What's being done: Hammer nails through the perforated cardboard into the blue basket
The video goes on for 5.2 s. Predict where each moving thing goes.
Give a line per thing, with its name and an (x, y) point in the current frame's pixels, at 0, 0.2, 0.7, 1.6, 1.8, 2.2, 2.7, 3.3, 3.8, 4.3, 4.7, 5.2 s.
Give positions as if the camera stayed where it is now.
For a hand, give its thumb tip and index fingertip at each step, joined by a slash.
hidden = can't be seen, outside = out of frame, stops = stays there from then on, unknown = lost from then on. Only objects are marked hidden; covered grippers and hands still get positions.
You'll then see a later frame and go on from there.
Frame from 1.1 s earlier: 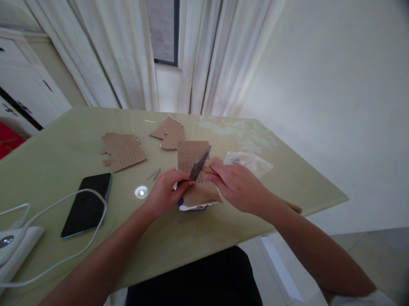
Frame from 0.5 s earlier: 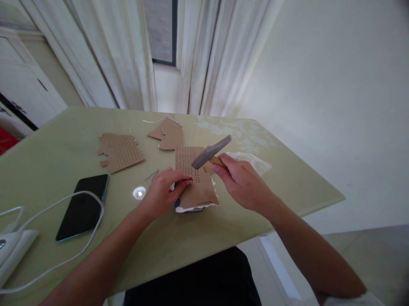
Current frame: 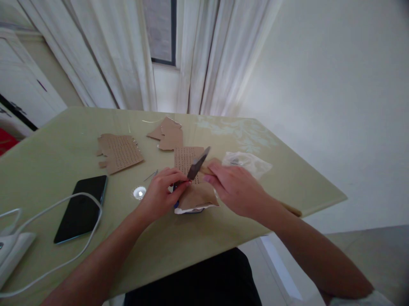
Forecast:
hammer with wooden handle: (207, 171) (217, 162) (228, 185) (225, 195) (225, 195) (225, 195) (227, 192) (206, 165) (202, 169) (211, 163) (203, 168) (189, 173)
left hand: (188, 182)/(190, 185) (188, 182)/(190, 185) (188, 179)/(188, 183) (188, 180)/(189, 182) (187, 179)/(190, 183) (188, 179)/(190, 182) (188, 180)/(191, 182) (188, 182)/(190, 184) (188, 182)/(190, 185) (194, 191)/(189, 177) (195, 191)/(189, 172) (193, 191)/(184, 160)
right hand: (209, 171)/(213, 176) (212, 168)/(216, 175) (207, 206)/(220, 188) (204, 205)/(218, 201) (205, 205)/(218, 202) (206, 204)/(218, 200) (216, 194)/(219, 197) (204, 166)/(210, 172) (202, 170)/(209, 176) (205, 169)/(208, 173) (201, 171)/(206, 176) (190, 176)/(196, 180)

